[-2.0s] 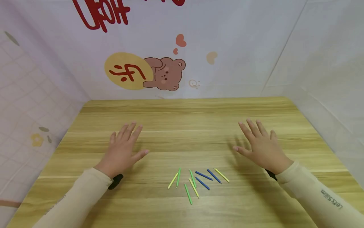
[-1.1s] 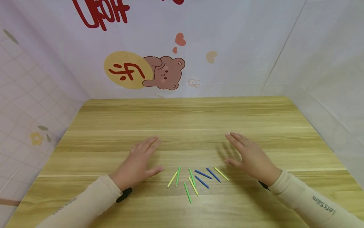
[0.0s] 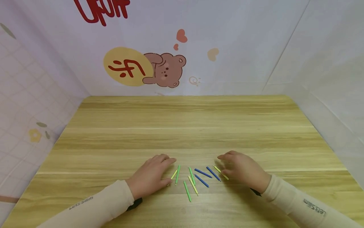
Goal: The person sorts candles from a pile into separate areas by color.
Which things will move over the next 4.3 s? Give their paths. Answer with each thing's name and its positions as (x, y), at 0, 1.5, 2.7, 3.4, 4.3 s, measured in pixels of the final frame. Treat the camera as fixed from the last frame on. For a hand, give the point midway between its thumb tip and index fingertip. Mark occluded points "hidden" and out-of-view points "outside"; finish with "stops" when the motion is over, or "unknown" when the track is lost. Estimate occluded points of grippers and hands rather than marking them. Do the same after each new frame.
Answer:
yellow candle: (221, 173) (219, 171) (209, 142) (202, 127) (200, 124)
left hand: (174, 171) (173, 178) stops
right hand: (221, 166) (220, 172) (211, 142) (203, 127) (201, 125)

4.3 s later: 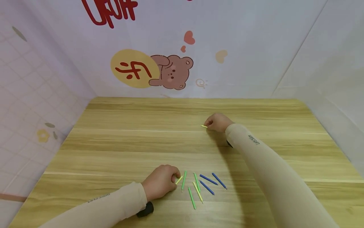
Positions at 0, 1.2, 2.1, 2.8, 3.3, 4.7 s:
yellow candle: (177, 182) (178, 180) (177, 175) (179, 166) (181, 164) (198, 129)
left hand: (178, 184) (176, 185) (175, 180) (176, 170) (178, 168) (196, 132)

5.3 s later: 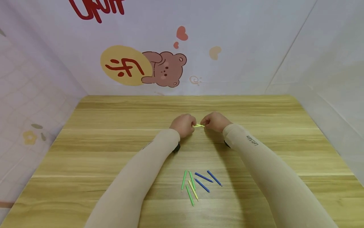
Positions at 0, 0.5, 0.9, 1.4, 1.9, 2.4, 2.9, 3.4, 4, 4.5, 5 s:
left hand: (194, 128) (196, 128) (197, 128) (197, 128) (197, 127) (196, 123) (191, 126) (185, 133) (183, 150) (183, 163) (183, 169)
right hand: (204, 127) (205, 126) (206, 125) (207, 126) (207, 126) (208, 126) (210, 130) (210, 139) (210, 153) (207, 167) (204, 176)

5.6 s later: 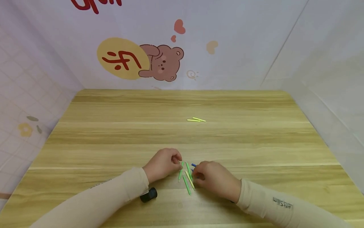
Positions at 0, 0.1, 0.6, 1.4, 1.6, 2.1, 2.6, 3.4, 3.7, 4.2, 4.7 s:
yellow candle: (190, 180) (190, 180) (190, 180) (187, 180) (188, 181) (189, 181) (189, 180) (196, 153) (198, 138) (199, 128) (198, 123)
right hand: (196, 180) (197, 182) (193, 186) (195, 186) (195, 187) (196, 187) (197, 185) (201, 158) (203, 143) (204, 131) (204, 127)

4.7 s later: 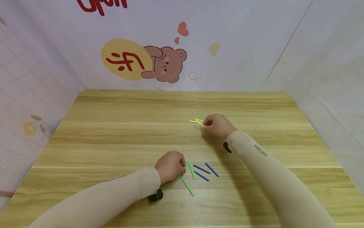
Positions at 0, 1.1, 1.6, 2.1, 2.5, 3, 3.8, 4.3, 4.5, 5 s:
right hand: (206, 128) (203, 127) (203, 126) (204, 125) (205, 124) (205, 123) (204, 133) (202, 146) (202, 149) (202, 155)

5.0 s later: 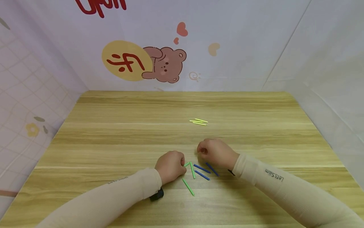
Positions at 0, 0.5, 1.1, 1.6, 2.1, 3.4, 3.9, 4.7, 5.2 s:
green candle: (184, 167) (184, 165) (180, 161) (171, 151) (156, 144) (137, 136) (133, 136) stops
left hand: (182, 171) (182, 169) (180, 162) (170, 152) (157, 143) (138, 134) (134, 135) stops
right hand: (202, 155) (202, 157) (199, 163) (197, 168) (193, 171) (190, 171) (186, 171) stops

